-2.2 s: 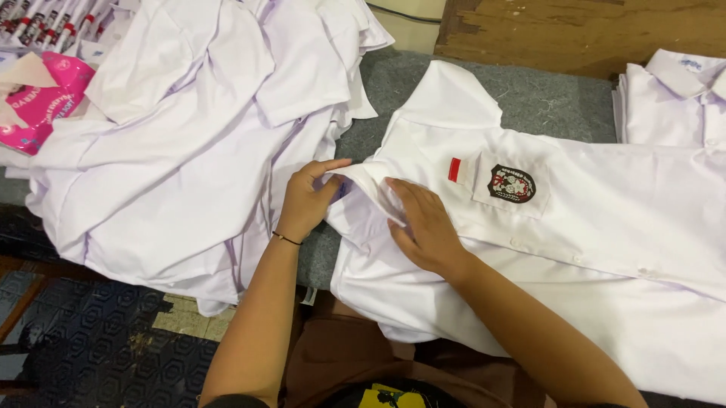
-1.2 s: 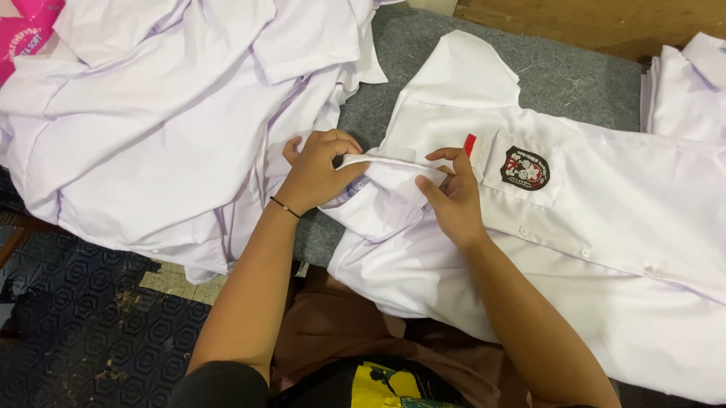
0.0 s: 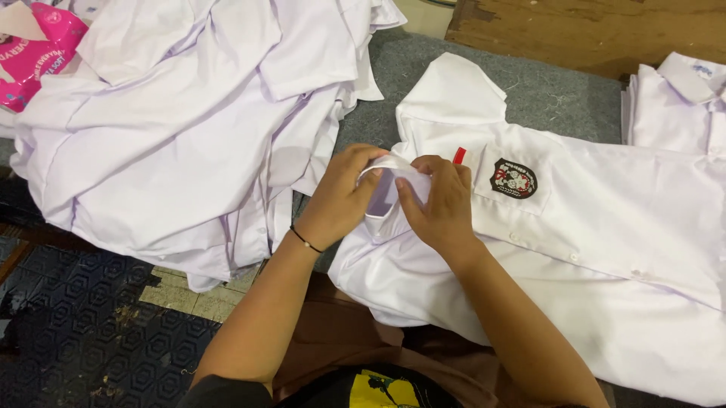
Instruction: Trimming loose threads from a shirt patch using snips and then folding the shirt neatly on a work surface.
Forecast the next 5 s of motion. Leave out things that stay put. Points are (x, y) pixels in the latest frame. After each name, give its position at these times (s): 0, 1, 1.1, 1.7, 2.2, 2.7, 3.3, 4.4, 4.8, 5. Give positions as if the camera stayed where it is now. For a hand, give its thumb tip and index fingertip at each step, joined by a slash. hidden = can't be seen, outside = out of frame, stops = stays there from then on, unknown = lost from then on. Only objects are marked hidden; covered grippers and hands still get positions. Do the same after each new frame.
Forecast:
white short-sleeved shirt with crest patch: (525, 238) (539, 256) (542, 260) (539, 253) (534, 244) (528, 240) (527, 243) (527, 250) (529, 253) (541, 256)
left hand: (379, 168)/(388, 153) (387, 207)/(399, 194) (398, 215)/(404, 201) (389, 214)/(387, 214) (377, 200)/(374, 205) (383, 203)/(370, 203) (386, 187)/(384, 199) (378, 179)/(380, 171) (391, 238)/(385, 172) (378, 216)/(385, 199)
right hand: (403, 182)/(419, 170) (444, 210)/(441, 208) (447, 214)/(448, 206) (447, 214)/(452, 209) (463, 218)/(452, 219) (458, 216)/(449, 212) (455, 212)/(448, 231) (426, 233)/(438, 204) (468, 215)/(461, 202) (491, 217)/(482, 206)

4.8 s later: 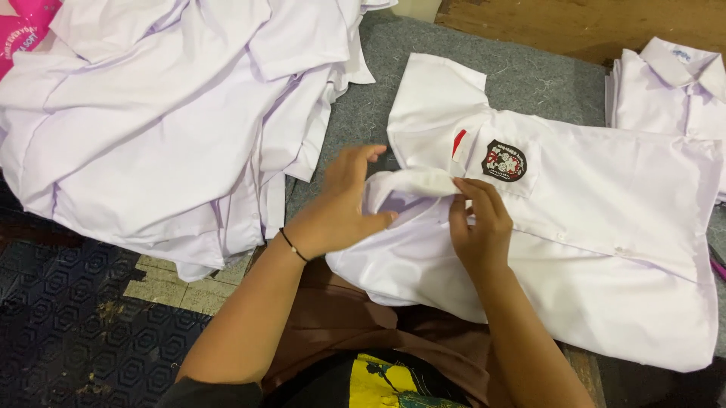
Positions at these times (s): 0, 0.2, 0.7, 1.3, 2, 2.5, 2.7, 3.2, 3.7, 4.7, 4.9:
white short-sleeved shirt with crest patch: (522, 230) (534, 232) (534, 235) (533, 233) (543, 235) (554, 239) (559, 240) (534, 237) (528, 237) (532, 233) (533, 232)
left hand: (388, 218)/(382, 152) (375, 197)/(382, 180) (390, 181)/(403, 181) (380, 213)/(385, 201) (394, 219)/(400, 178) (391, 189)/(399, 185) (383, 185)/(393, 179) (438, 215)/(436, 206) (414, 192)/(418, 201) (376, 199)/(376, 196) (373, 181)/(374, 186)
right hand: (463, 195)/(456, 183) (484, 197)/(476, 186) (468, 204)/(449, 183) (464, 209)/(443, 195) (458, 192)/(454, 189) (454, 205)/(459, 197) (468, 200)/(471, 185) (451, 205)/(449, 201) (448, 205)/(437, 207) (425, 236)/(423, 225) (425, 249)/(430, 228)

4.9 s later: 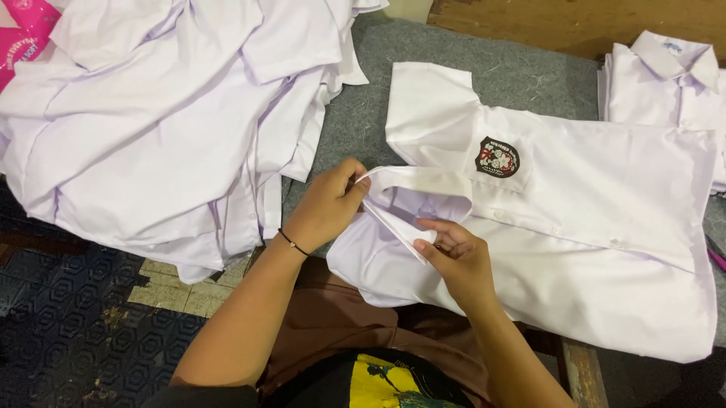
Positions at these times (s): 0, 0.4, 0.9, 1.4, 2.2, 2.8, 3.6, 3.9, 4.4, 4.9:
white short-sleeved shirt with crest patch: (522, 224) (521, 221) (521, 224) (520, 223) (514, 222) (526, 225) (494, 241) (498, 242) (494, 239) (527, 232)
left hand: (364, 179)/(365, 183) (365, 175)/(374, 174) (386, 189)/(375, 191) (358, 157)/(366, 170) (354, 151)/(361, 154) (399, 192)/(403, 174) (403, 188)/(419, 191) (403, 217)/(414, 205) (394, 194)/(406, 189) (367, 187)/(385, 150)
right hand: (418, 245)/(422, 224) (418, 251)/(423, 237) (410, 256)/(422, 234) (417, 253)/(431, 232) (428, 240)/(438, 228) (433, 191)/(425, 192) (454, 183)/(455, 199) (460, 183)/(455, 194) (451, 164)/(446, 174) (486, 160)/(486, 168)

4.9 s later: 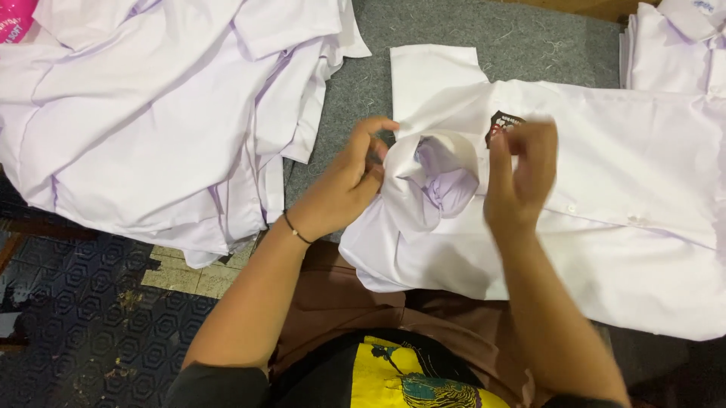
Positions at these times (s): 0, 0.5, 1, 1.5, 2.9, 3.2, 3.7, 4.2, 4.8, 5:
white short-sleeved shirt with crest patch: (544, 210) (542, 205) (545, 206) (540, 204) (537, 203) (536, 204) (534, 203) (530, 205) (507, 223) (512, 223)
left hand: (373, 166)/(392, 125) (394, 144)/(412, 162) (350, 131)/(354, 143) (396, 196)/(377, 181) (397, 207)/(391, 198) (414, 216)/(403, 205) (388, 173)/(384, 136) (379, 172)/(405, 151) (388, 177)/(401, 162) (373, 171)/(401, 157)
right hand: (501, 133)/(501, 142) (410, 218)/(421, 199) (416, 219)/(425, 226) (421, 220)/(425, 208) (432, 218)/(439, 201) (430, 220)/(430, 212) (433, 217)/(438, 218) (431, 156)/(426, 147) (459, 149)/(448, 140) (479, 144)/(458, 141)

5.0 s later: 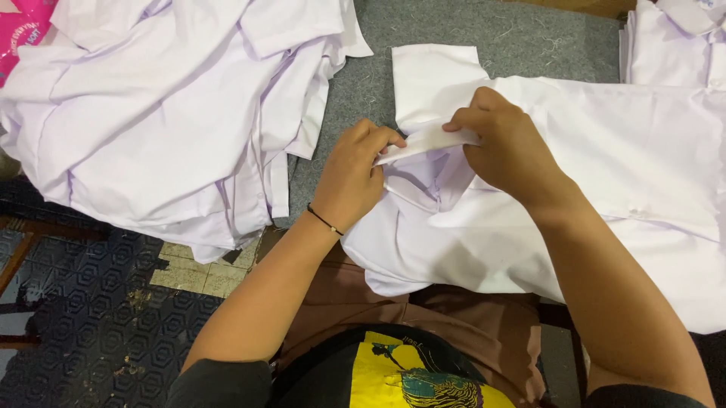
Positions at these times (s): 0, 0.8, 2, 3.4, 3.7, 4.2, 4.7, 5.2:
white short-sleeved shirt with crest patch: (510, 210) (511, 196) (512, 196) (533, 188) (540, 190) (515, 204) (468, 234) (425, 277)
left hand: (373, 161)/(401, 146) (367, 161)/(386, 142) (359, 163)/(382, 146) (334, 156)/(327, 152) (368, 209)/(351, 218) (313, 170)/(318, 148) (257, 125)/(262, 116) (319, 126)/(337, 105)
right hand: (477, 134)/(456, 131) (463, 123)/(445, 120) (447, 131)/(436, 129) (537, 105)/(549, 72) (548, 102)/(567, 74) (576, 104)/(579, 109) (570, 270)/(556, 262) (508, 216)/(505, 191)

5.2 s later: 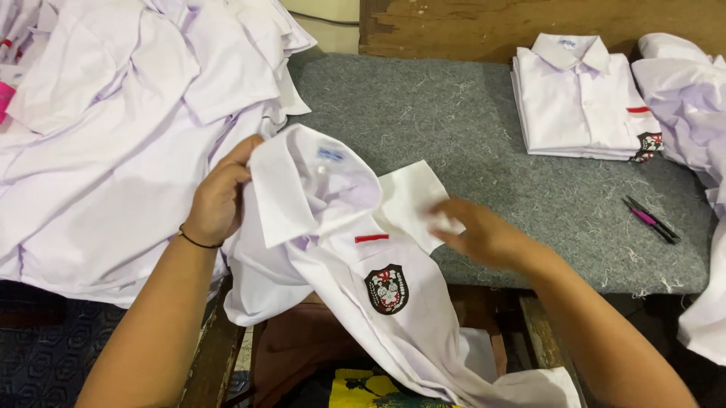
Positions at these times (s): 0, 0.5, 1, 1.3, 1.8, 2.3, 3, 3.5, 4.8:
white short-sleeved shirt with crest patch: (363, 295) (362, 290) (459, 342) (410, 246) (404, 241) (403, 220) (402, 204) (405, 198) (404, 208)
left hand: (251, 176)/(265, 156) (241, 171)/(257, 158) (288, 272)/(293, 283) (303, 119)/(274, 131) (310, 139)/(312, 129) (408, 148)/(404, 142) (409, 136)/(407, 137) (415, 126)/(413, 128) (409, 139)/(403, 141)
right hand: (431, 232)/(429, 211) (427, 195)/(423, 206) (629, 330)/(633, 350) (535, 133)/(551, 153) (471, 131)/(481, 140) (427, 131)/(418, 127) (420, 140)/(423, 137) (416, 133)/(417, 132) (429, 133)/(430, 132)

